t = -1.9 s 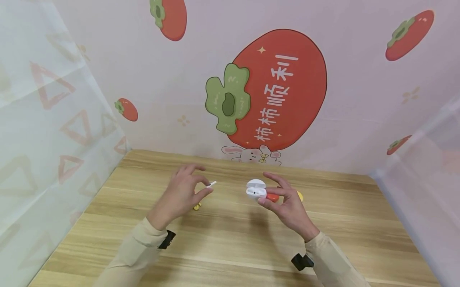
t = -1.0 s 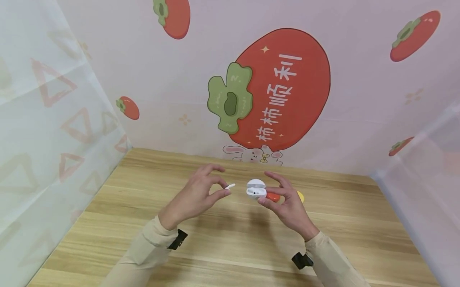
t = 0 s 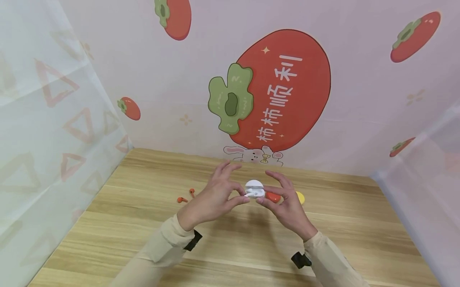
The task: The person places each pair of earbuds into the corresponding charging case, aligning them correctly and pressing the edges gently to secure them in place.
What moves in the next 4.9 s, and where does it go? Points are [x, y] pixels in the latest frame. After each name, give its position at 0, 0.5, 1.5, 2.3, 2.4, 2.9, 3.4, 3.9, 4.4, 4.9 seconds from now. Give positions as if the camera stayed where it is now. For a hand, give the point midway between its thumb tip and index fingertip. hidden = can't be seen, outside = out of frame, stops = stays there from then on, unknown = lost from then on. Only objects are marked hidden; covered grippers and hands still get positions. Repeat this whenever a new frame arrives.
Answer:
white earbud: [249, 195] [250, 195] [249, 196] [248, 190] [248, 188] [246, 187] [243, 183] stops
left hand: [245, 203] [247, 203] [248, 203] [249, 194] [248, 192] [245, 189] [242, 187] stops

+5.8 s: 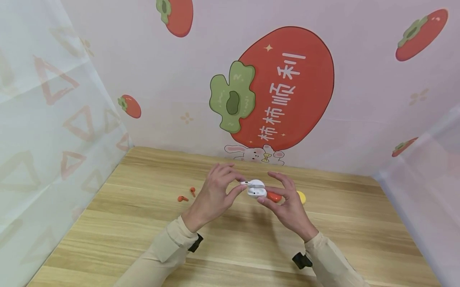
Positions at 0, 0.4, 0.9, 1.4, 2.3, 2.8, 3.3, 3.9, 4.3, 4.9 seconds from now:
white earbud: [245, 183] [246, 183] [246, 185] [250, 187] [254, 191] stops
left hand: [246, 187] [246, 187] [248, 188] [250, 190] [255, 194] stops

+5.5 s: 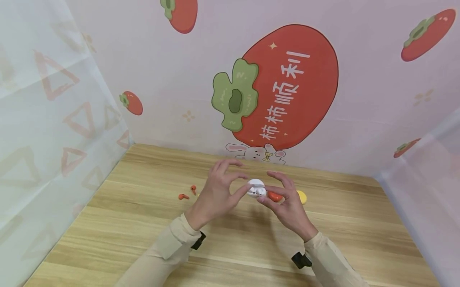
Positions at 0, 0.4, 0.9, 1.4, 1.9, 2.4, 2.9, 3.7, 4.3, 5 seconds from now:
left hand: [251, 186] [250, 185] [250, 188] [251, 189] [249, 187] [249, 183] [253, 192] [257, 195] [257, 194] [251, 184]

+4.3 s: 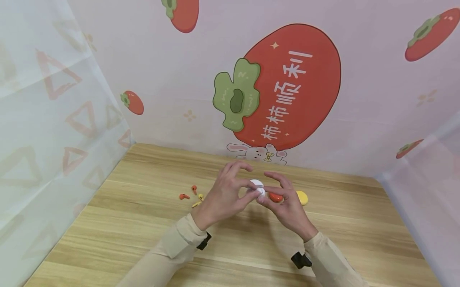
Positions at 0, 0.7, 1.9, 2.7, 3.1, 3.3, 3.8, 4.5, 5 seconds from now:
left hand: [258, 194] [253, 185] [253, 181] [253, 182] stops

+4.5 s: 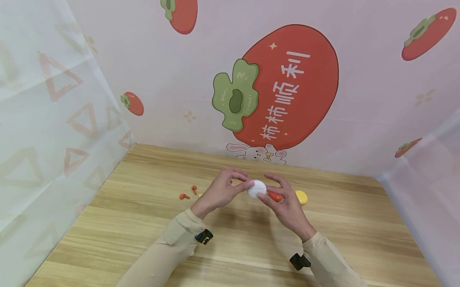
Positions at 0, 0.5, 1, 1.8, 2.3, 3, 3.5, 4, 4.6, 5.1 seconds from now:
white round charging case: [257, 189] [258, 189] [258, 188] [257, 188] [250, 186] [238, 188] [234, 188] stops
left hand: [253, 187] [253, 184] [256, 190] [259, 190] [251, 189] [240, 190] [235, 190] stops
right hand: [258, 194] [259, 193] [260, 192] [258, 193] [265, 192] [269, 201] [270, 205] [270, 207] [270, 207] [273, 203]

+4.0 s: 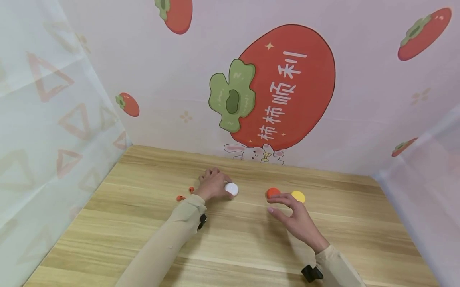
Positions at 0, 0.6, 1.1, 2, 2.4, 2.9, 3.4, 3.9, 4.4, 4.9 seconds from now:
red round charging case: [273, 194] [273, 194] [273, 194] [274, 195] [274, 194] [274, 192] [267, 189] [262, 193] [260, 193] [257, 188]
left hand: [233, 192] [232, 191] [230, 191] [239, 200] [245, 204] [250, 203] [252, 194] [254, 192] [254, 196] [252, 189]
right hand: [268, 208] [268, 208] [271, 203] [275, 195] [274, 197] [274, 194] [267, 193] [260, 196] [258, 197] [258, 193]

